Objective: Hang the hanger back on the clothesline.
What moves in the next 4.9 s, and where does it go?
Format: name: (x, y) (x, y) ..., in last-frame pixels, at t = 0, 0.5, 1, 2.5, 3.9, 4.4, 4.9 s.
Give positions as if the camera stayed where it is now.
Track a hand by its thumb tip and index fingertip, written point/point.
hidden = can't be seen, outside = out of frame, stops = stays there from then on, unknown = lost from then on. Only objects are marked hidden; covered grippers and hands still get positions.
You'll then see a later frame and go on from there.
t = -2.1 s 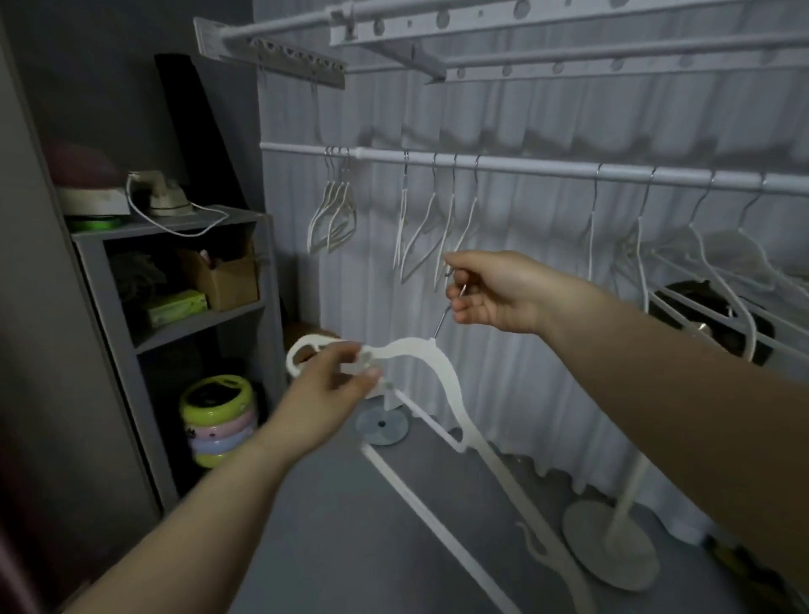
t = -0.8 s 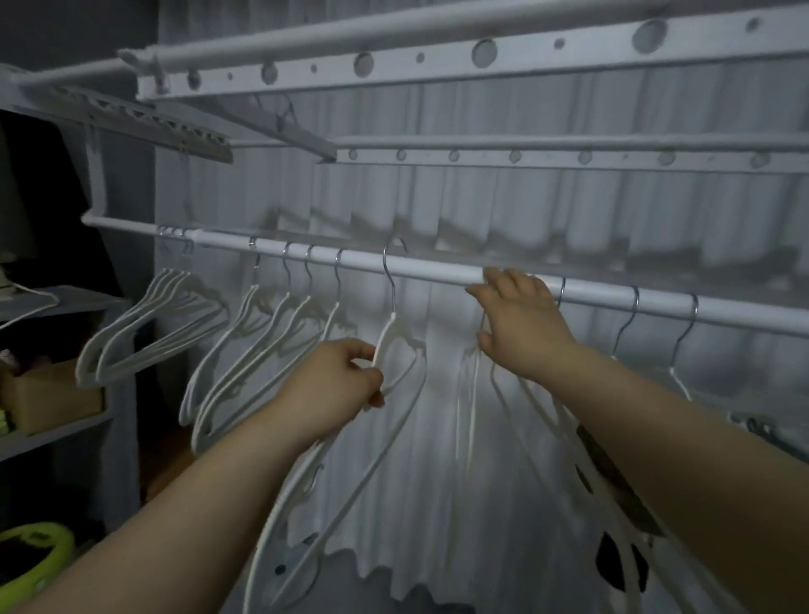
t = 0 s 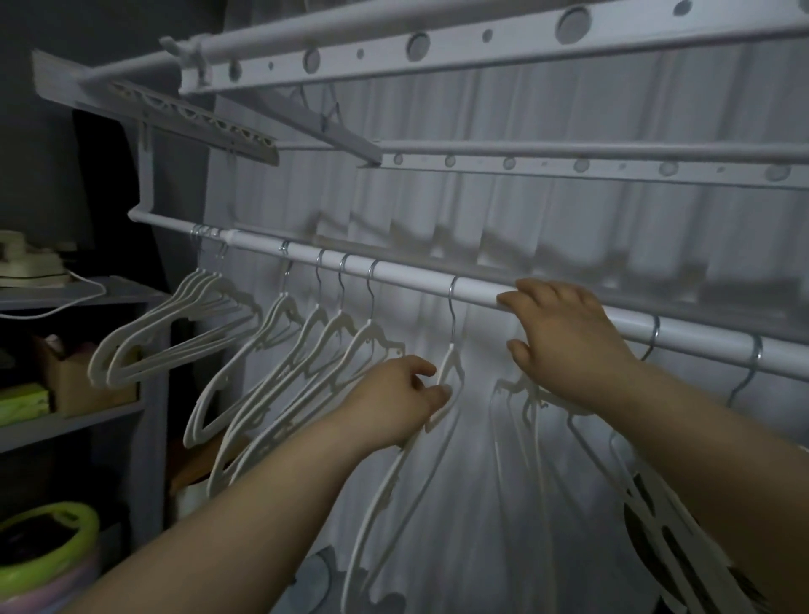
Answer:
white plastic hanger: (411, 449) (437, 415) stops
white plastic hanger: (249, 361) (249, 361) (249, 361) (265, 382) (295, 370) (276, 386) (280, 481)
white plastic hanger: (239, 361) (234, 343) (230, 326) (204, 361) (190, 344) (195, 339) (195, 339)
left hand: (451, 376)/(437, 358) (268, 313)/(282, 310) (195, 356)/(225, 330) (212, 345)/(205, 354) (190, 323)/(203, 313) (173, 318)/(165, 315) (199, 398)/(193, 416)
right hand: (499, 333)/(490, 284) (395, 311)/(387, 262) (295, 279)/(300, 244) (255, 336)/(290, 314) (283, 326)/(301, 310) (262, 341)/(268, 339) (259, 427)/(258, 423)

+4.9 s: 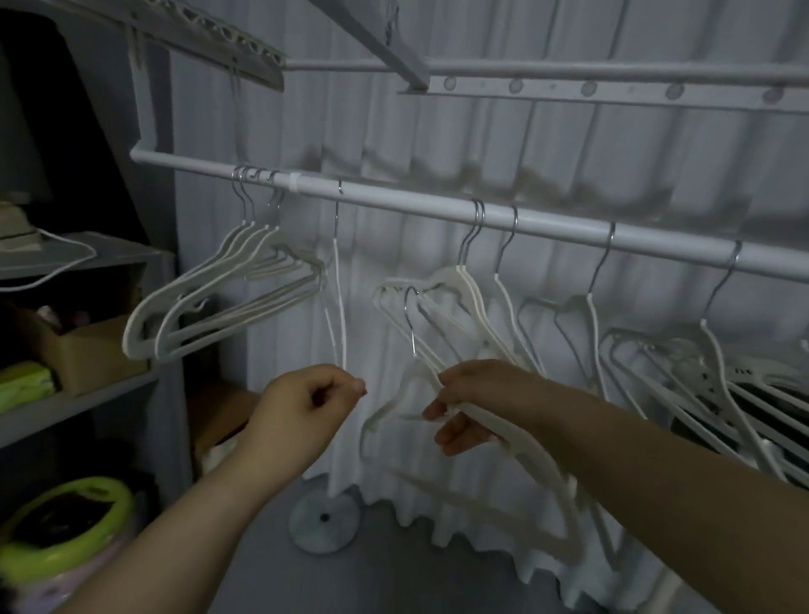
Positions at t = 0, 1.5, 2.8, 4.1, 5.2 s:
white plastic hanger: (455, 456) (348, 394) (334, 299) (375, 314) (375, 314)
white plastic hanger: (338, 317) (338, 317) (338, 317) (319, 321) outside
left hand: (357, 379)/(368, 401) (303, 333)/(285, 359) (353, 258)/(340, 270) (306, 300)/(304, 312) outside
right hand: (433, 405)/(423, 400) (454, 328)/(436, 292) (458, 280)/(472, 215) (439, 251)/(444, 202) outside

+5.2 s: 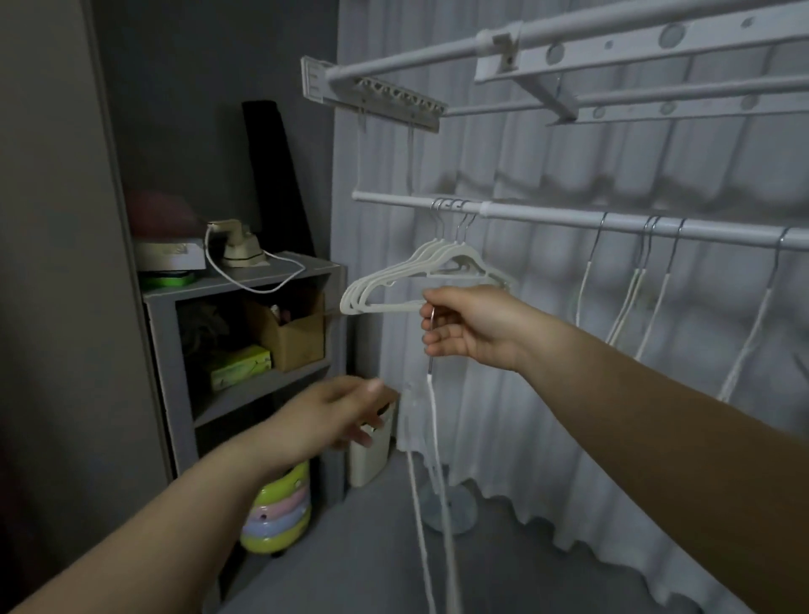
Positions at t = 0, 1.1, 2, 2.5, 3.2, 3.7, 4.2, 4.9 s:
white plastic hanger: (432, 494) (464, 323) (548, 315) stops
white plastic hanger: (442, 279) (442, 279) (442, 279) (439, 286) (457, 315) (422, 354) (348, 448) (390, 401)
left hand: (393, 374)/(394, 396) (484, 293)/(494, 276) (496, 253)/(501, 253) (428, 275)/(425, 265) (445, 290)/(446, 294) (373, 340)/(375, 345) (334, 349)/(338, 362) (403, 354)/(408, 355)
right hand: (417, 293)/(422, 313) (570, 252)/(568, 214) (565, 244)/(569, 204) (540, 237)/(542, 204) (529, 252)/(529, 224) (443, 274)/(458, 286) (357, 284)/(359, 297) (453, 273)/(451, 278)

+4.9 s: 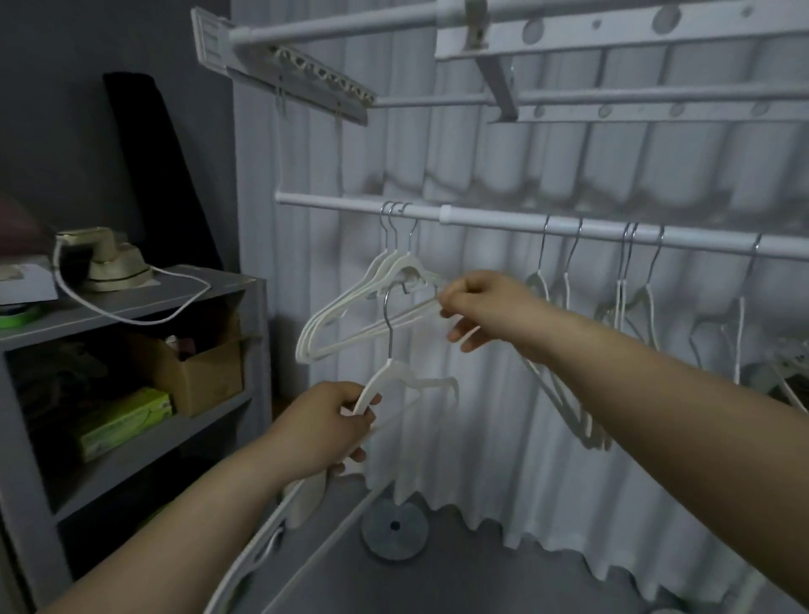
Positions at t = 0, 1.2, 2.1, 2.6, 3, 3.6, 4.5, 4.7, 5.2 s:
white plastic hanger: (354, 462) (492, 324) (526, 324) stops
white plastic hanger: (377, 308) (377, 308) (384, 306) (392, 307) (430, 323) (372, 390) (388, 589) (353, 568) (392, 443)
left hand: (376, 410)/(384, 413) (510, 290)/(511, 295) (376, 296)/(370, 292) (397, 283)/(382, 291) (433, 299)/(418, 306) (340, 381)/(331, 393) (339, 442)/(362, 468) (417, 457)/(411, 483) (416, 390)/(422, 405)
right hand: (436, 300)/(437, 308) (542, 241)/(543, 212) (507, 236)/(504, 205) (523, 238)/(518, 205) (528, 238)/(525, 204) (436, 278)/(435, 240) (385, 299)/(398, 343) (403, 298)/(407, 342) (490, 286)/(484, 299)

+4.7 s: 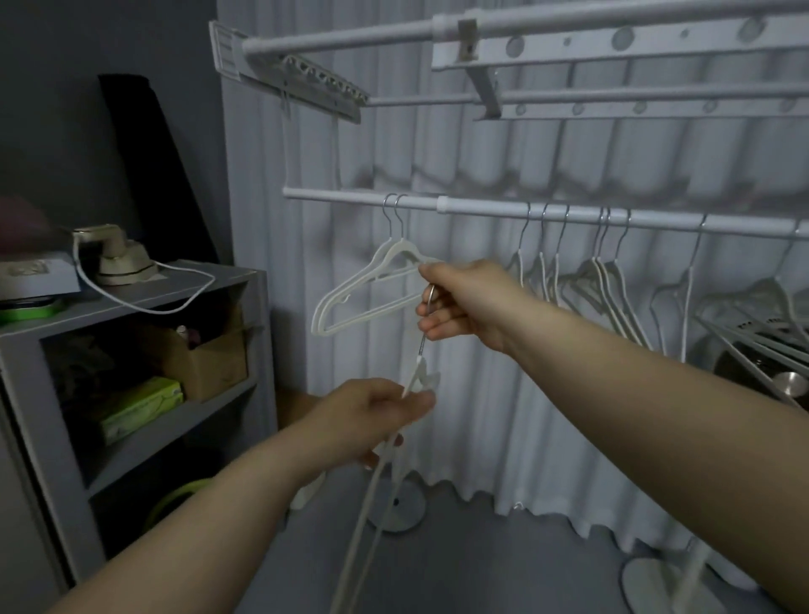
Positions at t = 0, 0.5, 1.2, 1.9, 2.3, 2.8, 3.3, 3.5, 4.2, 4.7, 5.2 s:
white plastic hanger: (386, 468) (405, 390) (456, 302) (446, 304) stops
white plastic hanger: (377, 286) (377, 286) (377, 286) (377, 286) (377, 286) (377, 286) (377, 286) (377, 286) (377, 286) (344, 293) (288, 279)
white plastic hanger: (363, 284) (363, 284) (363, 284) (363, 284) (363, 284) (331, 280) (279, 271) (271, 271) (262, 265) stops
left hand: (432, 382)/(426, 405) (422, 347)/(428, 358) (472, 256)/(473, 266) (437, 234)/(430, 248) (389, 276)/(381, 268) (336, 267)/(347, 269) (282, 258)/(288, 259) (274, 258)/(277, 258) (377, 269)/(366, 251) (340, 272)/(347, 279) (287, 265)/(297, 266)
right hand: (414, 267)/(421, 298) (480, 261)/(475, 272) (523, 235)/(521, 195) (471, 224)/(475, 189) (421, 221)/(428, 183) (396, 223)/(393, 188) (395, 226)/(391, 192) (392, 224)/(389, 190) (391, 225)/(391, 190) (395, 226)/(392, 190) (398, 226)/(396, 190)

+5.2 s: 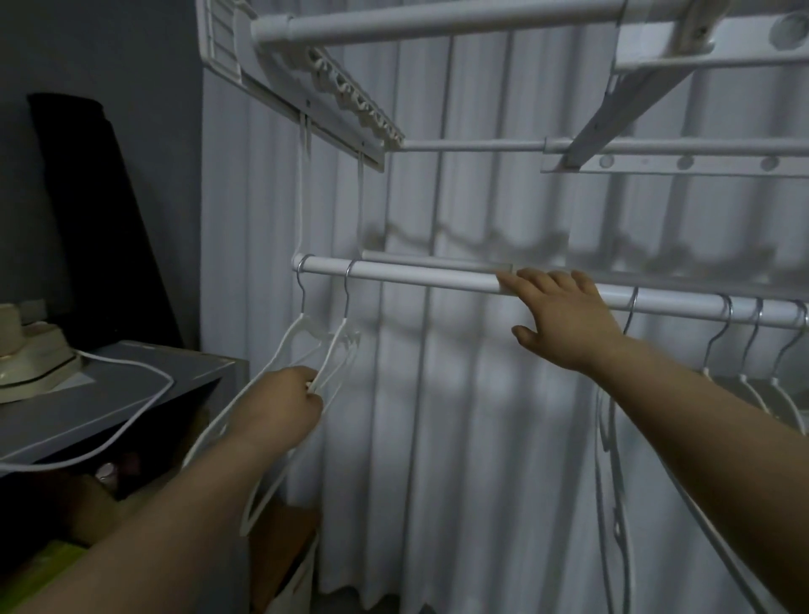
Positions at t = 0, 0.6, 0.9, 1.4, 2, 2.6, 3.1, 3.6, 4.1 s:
white plastic hanger: (613, 475) (613, 475) (613, 475) (613, 475) (579, 454) (408, 412) (340, 411) (354, 417) (361, 412)
white plastic hanger: (310, 411) (318, 411) (298, 398) stops
left hand: (312, 390)/(326, 386) (333, 367)/(312, 339) (457, 368)/(458, 362) (673, 441)/(580, 384) (567, 419)/(597, 430) (403, 388)/(424, 391) (331, 389)/(344, 388) (347, 394)/(365, 396) (372, 365)/(352, 342)
right hand: (507, 324)/(498, 265) (514, 326)/(505, 261) (617, 295)/(603, 253) (619, 332)/(620, 269) (632, 320)/(609, 272) (571, 315)/(561, 267) (558, 313)/(555, 269) (563, 316)/(563, 270) (574, 320)/(576, 266)

